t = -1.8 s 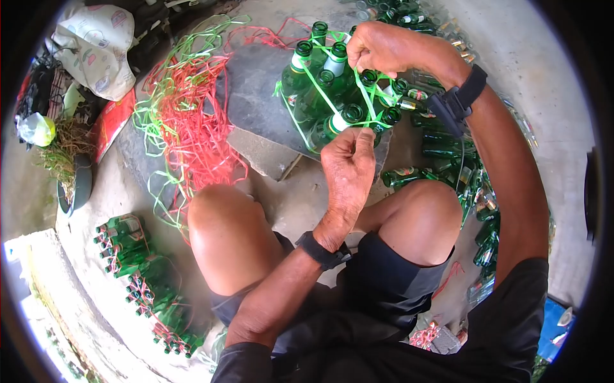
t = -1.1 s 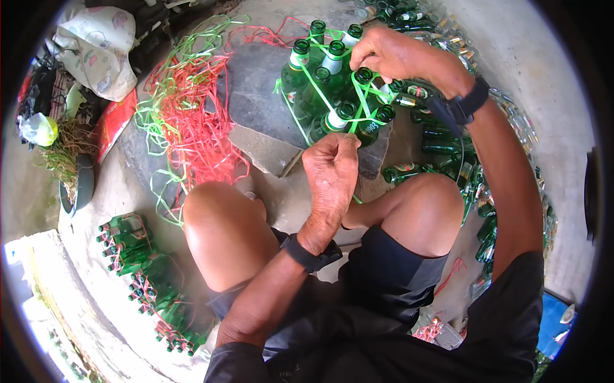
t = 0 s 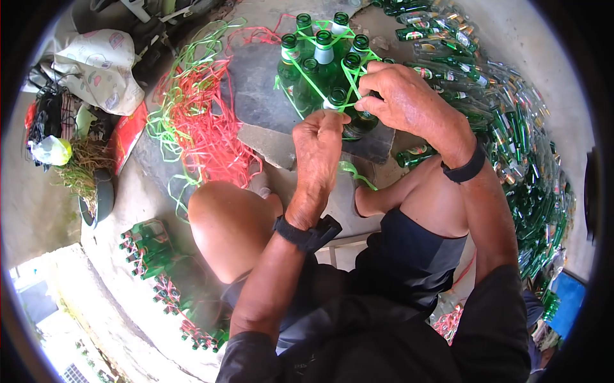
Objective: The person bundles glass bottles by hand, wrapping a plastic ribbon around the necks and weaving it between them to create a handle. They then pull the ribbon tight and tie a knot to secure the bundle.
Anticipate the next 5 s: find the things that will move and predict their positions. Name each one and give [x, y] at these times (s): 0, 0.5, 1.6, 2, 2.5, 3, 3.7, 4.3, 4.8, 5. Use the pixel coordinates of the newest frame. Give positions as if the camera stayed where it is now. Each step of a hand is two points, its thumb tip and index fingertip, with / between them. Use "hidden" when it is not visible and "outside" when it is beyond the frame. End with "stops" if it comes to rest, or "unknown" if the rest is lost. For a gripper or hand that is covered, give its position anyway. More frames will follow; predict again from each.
bundle of green glass bottles: [328, 79] [330, 77] [337, 76] [345, 74] [346, 73] [343, 76] [342, 79] [341, 76] [335, 74] [333, 76]
left hand: [341, 113]/[348, 119] [341, 114]/[348, 125] [333, 115]/[327, 125] [340, 93]/[334, 97] [341, 72]/[334, 74] [333, 82]/[325, 78] [320, 86]/[319, 83] [316, 88]/[316, 85] [316, 95]/[310, 93] [317, 95]/[316, 96]

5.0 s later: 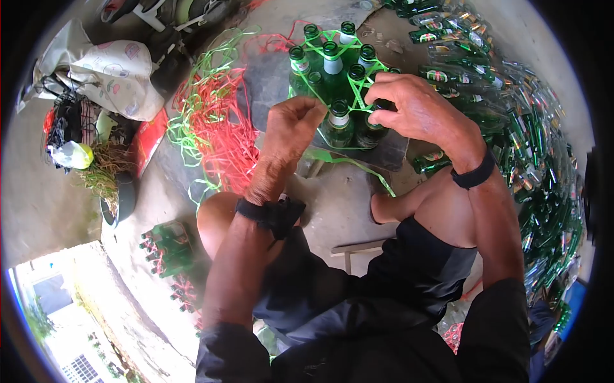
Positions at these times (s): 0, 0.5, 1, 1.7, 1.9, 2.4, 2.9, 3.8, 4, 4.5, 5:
green plastic ribbon: [357, 103] [327, 104] [329, 102] [333, 102] [334, 101] [336, 99] [336, 98] [340, 91] [340, 90] [345, 89] [349, 84]
left hand: [325, 107]/[325, 107] [324, 111]/[328, 109] [328, 111]/[327, 112] [326, 106]/[327, 109] [329, 105]/[327, 110] [330, 103]/[331, 107] [328, 103]/[334, 105] [332, 96]/[335, 104] [333, 96]/[334, 106] [333, 96]/[336, 107] [327, 99]/[334, 107]
right hand: [378, 118]/[376, 103] [363, 91]/[356, 85] [343, 94]/[336, 98] [347, 96]/[336, 99] [351, 95]/[343, 95] [348, 90]/[343, 90] [343, 88]/[343, 89] [353, 76]/[351, 77] [353, 79]/[348, 76] [363, 71]/[363, 68] [374, 63]/[374, 59]

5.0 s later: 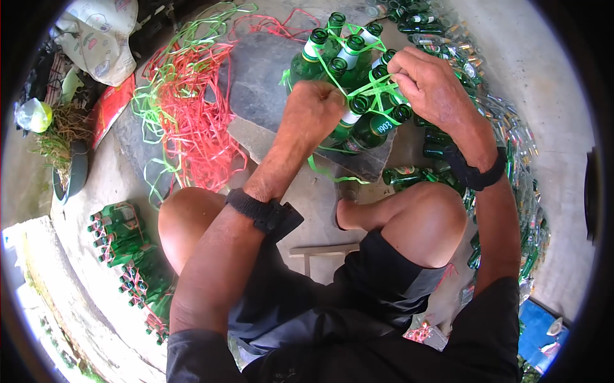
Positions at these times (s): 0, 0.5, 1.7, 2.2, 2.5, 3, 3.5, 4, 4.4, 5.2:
bundle of green glass bottles: [345, 84] [346, 84] [345, 86] [345, 87] [346, 88] [351, 89] [351, 90] [353, 91] stops
green plastic ribbon: [365, 87] [365, 81] [354, 84] [352, 87] [351, 90] [360, 98] [372, 110] [368, 110] [365, 108] [362, 107]
left hand: [335, 96]/[337, 106] [337, 96]/[338, 105] [326, 97]/[329, 108] [332, 104]/[332, 108] [327, 102]/[330, 107] [345, 114]/[347, 113] [366, 118]/[367, 122] [351, 112]/[346, 117] [346, 108]/[340, 110] [344, 106]/[338, 106]
right hand: [399, 74]/[401, 71] [393, 61]/[388, 54] [387, 72]/[370, 67] [389, 125]/[400, 115] [387, 128]/[397, 118] [401, 122]/[409, 111] [419, 111]/[420, 100] [420, 111]/[417, 97] [421, 116]/[416, 97] [387, 129]/[392, 124]

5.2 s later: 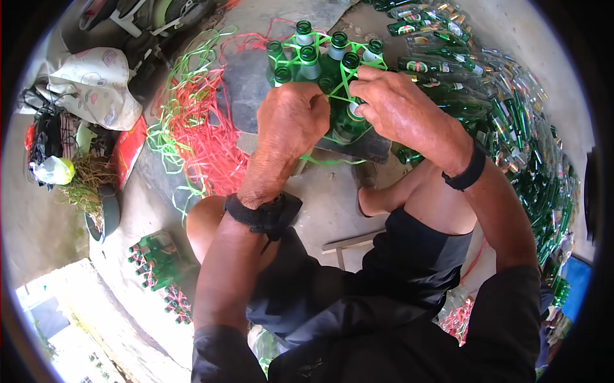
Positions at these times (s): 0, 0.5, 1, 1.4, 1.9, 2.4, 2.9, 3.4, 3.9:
green plastic ribbon: [336, 95] [337, 93] [335, 93] [339, 91] [338, 92] [330, 90] [324, 94] stops
left hand: [319, 99]/[315, 100] [320, 96]/[317, 94] [322, 99]/[320, 99] [325, 97]/[321, 94] [332, 75]/[331, 72] [329, 76]/[318, 70] [316, 71]/[308, 66] [316, 76]/[299, 75] [304, 80]/[296, 81]
right hand: [364, 108]/[367, 102] [364, 110]/[364, 104] [356, 112]/[355, 109] [357, 116]/[354, 111] [361, 117]/[355, 110] [363, 117]/[359, 108] [365, 118]/[362, 110] stops

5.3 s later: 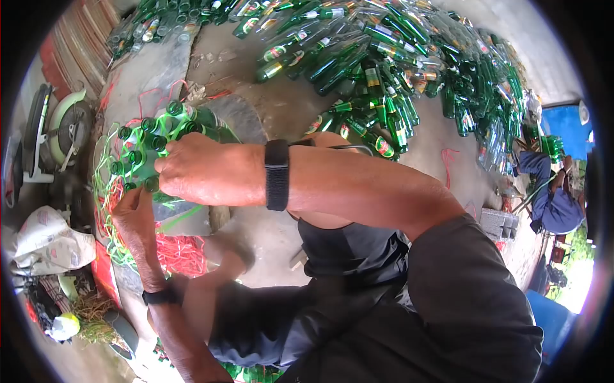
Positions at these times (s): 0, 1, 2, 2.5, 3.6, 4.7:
bundle of green glass bottles: [165, 151] [160, 171] [163, 172] [165, 170] [156, 176] [156, 172]
green plastic ribbon: [144, 178] [166, 181] [155, 182] [155, 181] [147, 176] [138, 164]
left hand: [144, 186]/[145, 184] [152, 195]/[154, 194] [156, 188]/[158, 187] [156, 182]/[165, 190] [153, 184]/[160, 182] [149, 185]/[155, 183]
right hand: [182, 189]/[181, 185] [191, 177]/[181, 177] [146, 167]/[139, 177] [159, 163]/[156, 179] [138, 162]/[136, 160] [123, 143]/[122, 143]

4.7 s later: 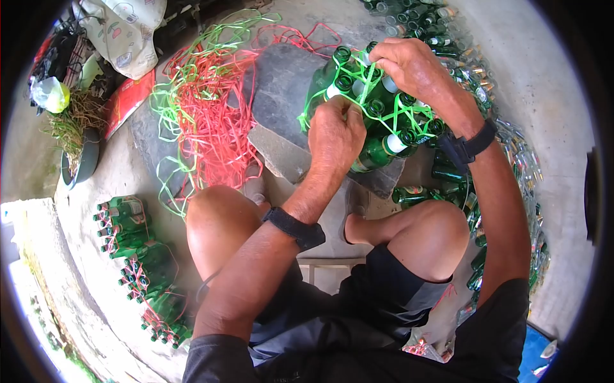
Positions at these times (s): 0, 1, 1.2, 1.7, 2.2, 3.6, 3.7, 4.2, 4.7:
bundle of green glass bottles: [372, 109] [372, 110] [371, 110] [371, 111] [370, 112] [380, 115] [381, 117] [385, 126] [387, 124]
green plastic ribbon: [367, 84] [362, 86] [362, 87] [362, 88] [360, 97] [374, 122] [374, 124] [377, 129] [378, 129]
left hand: [355, 107]/[352, 110] [353, 109]/[352, 115] [352, 110]/[351, 115] [350, 114]/[351, 117] [345, 122]/[349, 126] [355, 134]/[358, 141] [357, 137]/[359, 143] [365, 143]/[366, 147] [367, 161]/[369, 173]
right hand: [381, 60]/[376, 57] [373, 61]/[370, 62] [371, 61]/[371, 64] [374, 62]/[371, 68] [374, 67]/[370, 72] [424, 138]/[422, 130] [425, 138]/[424, 129] [415, 152]/[417, 145] [355, 138]/[347, 152]

